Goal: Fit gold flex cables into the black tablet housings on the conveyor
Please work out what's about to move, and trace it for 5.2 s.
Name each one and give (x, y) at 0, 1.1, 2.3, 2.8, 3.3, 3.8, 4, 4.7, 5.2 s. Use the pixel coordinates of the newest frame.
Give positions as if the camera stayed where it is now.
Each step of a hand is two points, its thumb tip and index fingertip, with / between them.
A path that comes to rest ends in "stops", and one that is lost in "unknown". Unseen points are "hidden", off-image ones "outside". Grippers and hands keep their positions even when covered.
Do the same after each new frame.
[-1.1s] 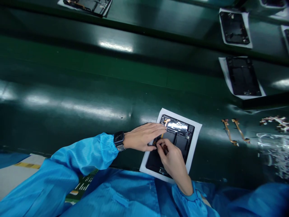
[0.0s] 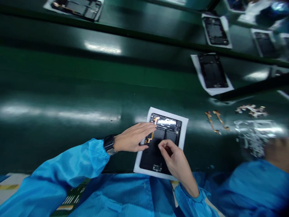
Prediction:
black tablet housing on white sheet: (161, 145) (158, 145) hidden (99, 54) stops
black tablet housing on white sheet: (212, 71) (212, 71) (212, 71) (211, 59) (212, 68) (172, 118) (156, 132) (161, 136) (158, 134)
gold flex cable: (212, 123) (212, 123) (221, 118) (199, 107) hidden hidden hidden (162, 119) (152, 113)
gold flex cable: (153, 134) outside stops
left hand: (148, 147)/(158, 130) (159, 122)/(161, 112) unknown
right hand: (161, 146)/(160, 147) (210, 165)/(213, 166) (206, 106)/(208, 105) (200, 106)/(197, 106) (222, 114)/(217, 116) (251, 168)/(241, 167) (220, 163)/(214, 162) (164, 111)/(161, 114) (152, 105)/(151, 104)

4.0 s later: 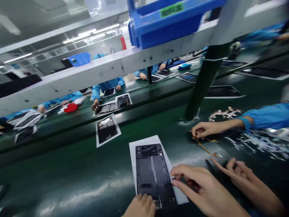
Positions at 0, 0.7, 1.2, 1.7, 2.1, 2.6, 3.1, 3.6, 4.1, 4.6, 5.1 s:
gold flex cable: hidden (139, 160) (134, 157) (134, 159) (134, 159) (134, 157) (132, 151) (134, 152) (131, 154) stops
left hand: (149, 207)/(149, 209) (137, 175)/(140, 167) (138, 168)/(140, 168) stops
right hand: (174, 181)/(171, 182) (143, 152)/(142, 155) (140, 150)/(139, 150) (141, 153)/(141, 146) (141, 152)/(141, 147) (140, 151)/(141, 147) (144, 137)/(146, 145) (160, 142)/(155, 156) (143, 147)/(147, 150) (137, 148)/(143, 150) (138, 149)/(141, 150)

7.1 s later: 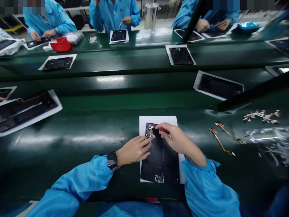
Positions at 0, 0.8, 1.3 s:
left hand: (149, 153)/(151, 145) (141, 161)/(146, 151) (141, 163)/(145, 153)
right hand: (161, 131)/(155, 129) (157, 150)/(157, 147) (151, 151)/(148, 148)

